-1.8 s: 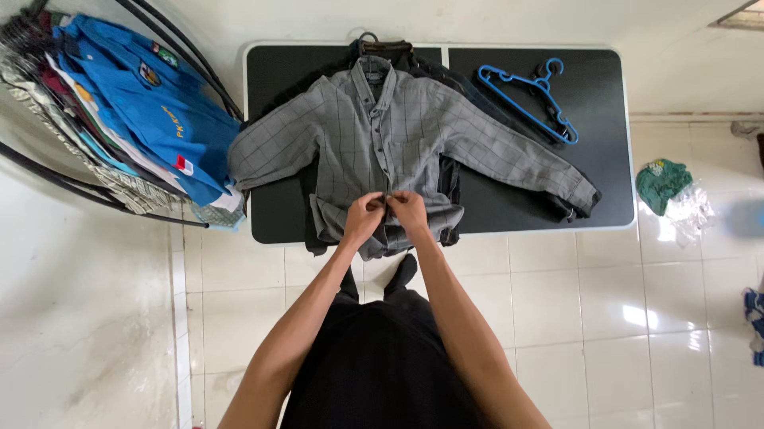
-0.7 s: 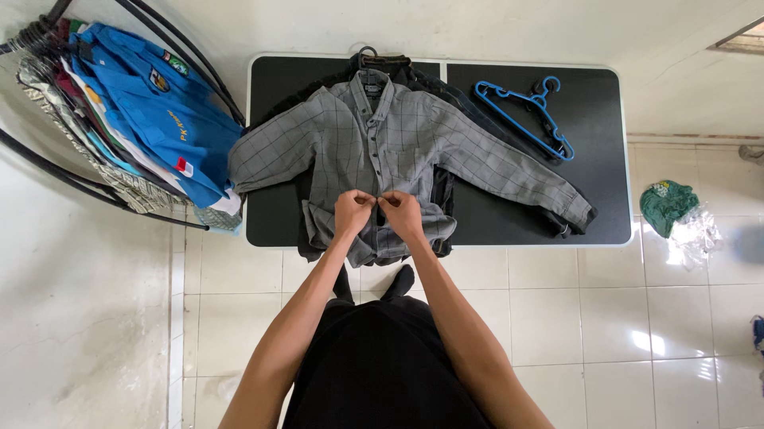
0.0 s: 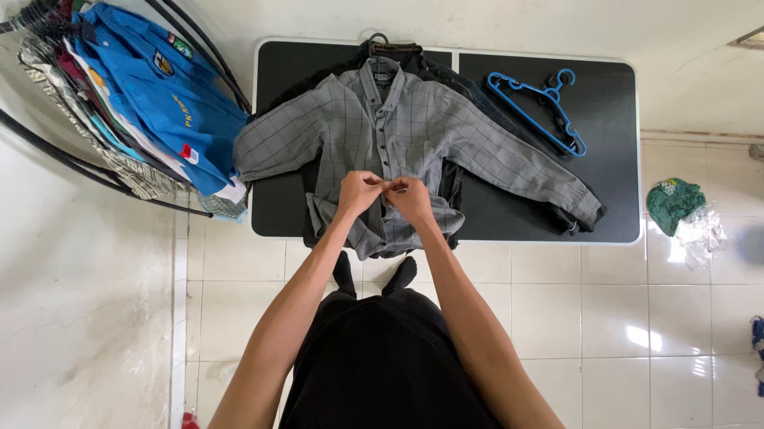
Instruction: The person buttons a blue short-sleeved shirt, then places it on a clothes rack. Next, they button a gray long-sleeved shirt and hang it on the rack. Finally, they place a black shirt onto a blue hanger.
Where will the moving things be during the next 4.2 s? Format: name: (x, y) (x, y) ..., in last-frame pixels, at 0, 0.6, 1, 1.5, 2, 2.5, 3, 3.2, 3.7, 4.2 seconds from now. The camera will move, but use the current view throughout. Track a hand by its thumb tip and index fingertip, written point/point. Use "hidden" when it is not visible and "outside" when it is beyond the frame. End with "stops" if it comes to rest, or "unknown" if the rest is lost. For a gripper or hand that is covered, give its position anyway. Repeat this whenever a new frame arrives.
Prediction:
left hand: (386, 184)/(382, 185) (383, 186)/(379, 185) (382, 187)/(378, 186) (377, 173)/(374, 173) (382, 216)/(376, 206) (389, 236)/(382, 228) (374, 215)/(369, 215) (370, 208)/(363, 204) (363, 202)/(364, 201) (368, 206)/(365, 205)
right hand: (387, 191)/(390, 189) (389, 191)/(390, 191) (391, 188)/(390, 189) (389, 203)/(397, 196) (411, 203)/(412, 194) (433, 207)/(426, 195) (452, 217)/(454, 213) (440, 216)/(438, 216) (378, 212)/(380, 204) (380, 206)/(382, 201)

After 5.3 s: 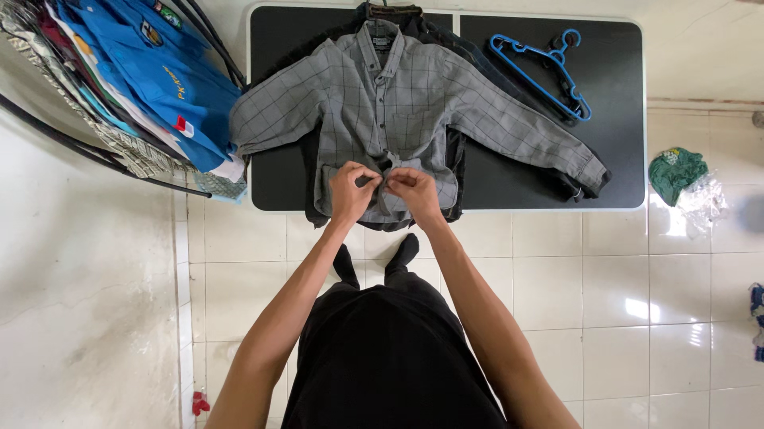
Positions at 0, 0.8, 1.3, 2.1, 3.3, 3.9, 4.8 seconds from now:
gray checked long-sleeved shirt on a hanger: (382, 119) (382, 120) (381, 122) (386, 138) (376, 148) (369, 145) (367, 139)
left hand: (380, 179)/(375, 178) (383, 181)/(380, 182) (380, 186)/(375, 186) (347, 211)/(345, 215) (319, 247)/(307, 236) (309, 243)/(306, 231) (337, 231)/(343, 221)
right hand: (392, 181)/(390, 175) (385, 186)/(390, 180) (389, 190)/(395, 183) (440, 226)/(437, 226) (451, 229)/(457, 239) (428, 246)/(446, 227) (368, 221)/(379, 212)

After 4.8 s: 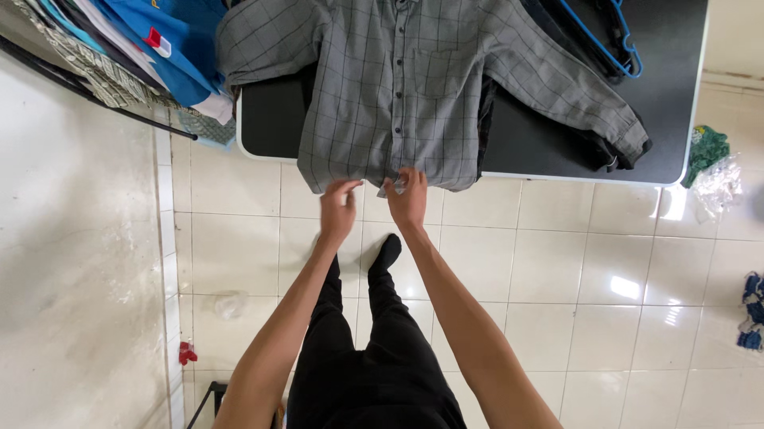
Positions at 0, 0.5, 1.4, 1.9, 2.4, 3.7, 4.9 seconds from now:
gray checked long-sleeved shirt on a hanger: (398, 81) (401, 85) (404, 92) (399, 92) (401, 73) (414, 65) (413, 66)
left hand: (350, 191)/(359, 180) (379, 186)/(386, 171) (401, 179)/(389, 183) (388, 186)/(382, 189) (347, 179)/(346, 174) (255, 108)/(252, 102) (251, 96)/(255, 95)
right hand: (387, 183)/(401, 173) (401, 185)/(405, 186) (475, 191)/(481, 189) (477, 205)/(483, 199) (455, 209)/(478, 193) (302, 94)/(298, 87) (287, 76)/(288, 69)

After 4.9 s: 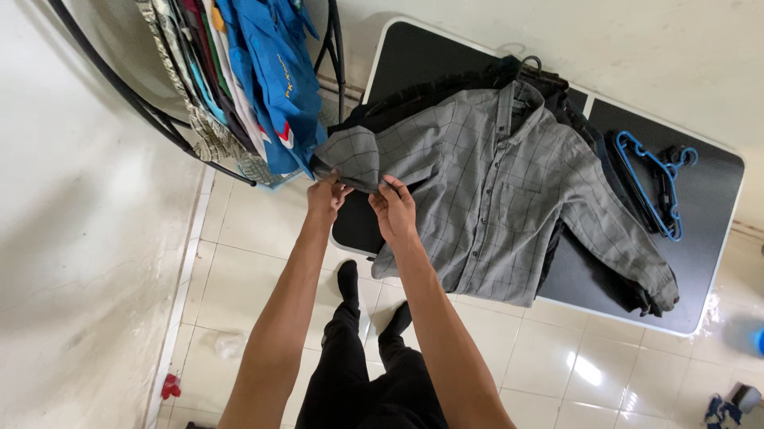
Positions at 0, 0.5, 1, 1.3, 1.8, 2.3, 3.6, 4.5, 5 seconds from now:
gray checked long-sleeved shirt on a hanger: (487, 193) (483, 191) (484, 196) (487, 195) (495, 210) (495, 210) (495, 210) (473, 194) (469, 196)
left hand: (335, 176)/(338, 176) (327, 204)/(316, 201) (309, 216)/(303, 213) (333, 228)/(333, 221) (470, 265)/(470, 264) (559, 276)/(571, 269) (528, 216)/(529, 213) (472, 112)/(477, 96) (469, 108)/(466, 108)
right hand: (385, 186)/(386, 178) (379, 198)/(385, 191) (367, 203)/(375, 186) (382, 219)/(383, 204) (513, 280)/(512, 274) (594, 313)/(610, 304) (565, 252)/(560, 248) (532, 136)/(546, 113) (525, 129)/(531, 122)

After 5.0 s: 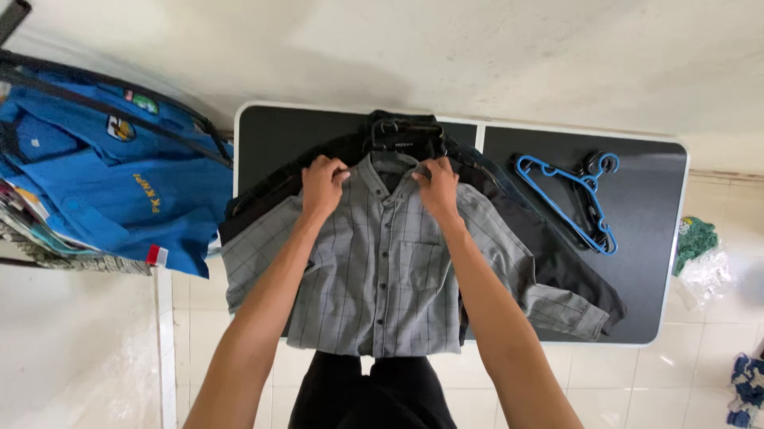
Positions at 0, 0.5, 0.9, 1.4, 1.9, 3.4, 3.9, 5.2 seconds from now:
gray checked long-sleeved shirt on a hanger: (382, 256) (384, 265) (394, 264) (397, 286) (393, 316) outside outside outside
left hand: (348, 175)/(346, 174) (366, 177)/(365, 172) (373, 183)/(368, 167) (386, 202)/(381, 190) (378, 251)/(369, 239) outside outside outside
right hand: (416, 177)/(420, 167) (412, 180)/(417, 170) (429, 181)/(432, 173) (446, 215)/(454, 206) (442, 260)/(450, 250) outside outside outside/(187, 422)

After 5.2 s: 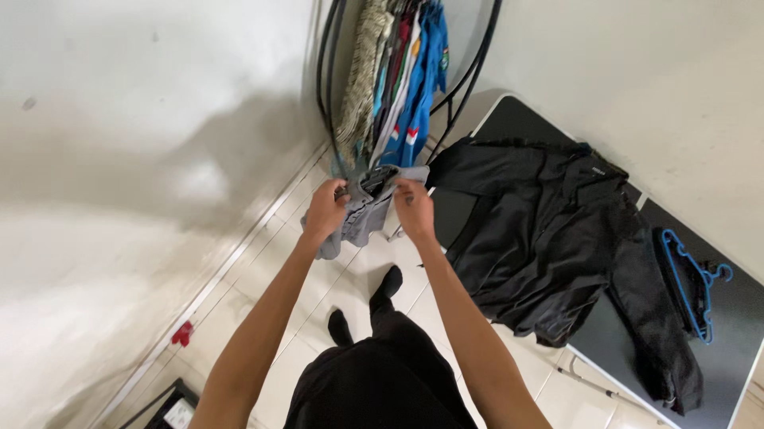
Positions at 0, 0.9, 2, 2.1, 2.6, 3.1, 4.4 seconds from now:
gray checked long-sleeved shirt on a hanger: (364, 209) (419, 186) (449, 85) (450, 83) (440, 74) (438, 87) (450, 53)
left hand: (348, 195)/(344, 183) (407, 177)/(413, 169) (417, 76)/(432, 43) (415, 77)/(432, 40) (421, 85)/(422, 37) (423, 86)/(431, 45) (420, 79)/(434, 42)
right hand: (397, 190)/(398, 180) (437, 162)/(445, 157) (464, 83)/(472, 77) (468, 71)/(474, 69) (454, 29)/(462, 17) (444, 42)/(457, 28) (429, 107)/(440, 87)

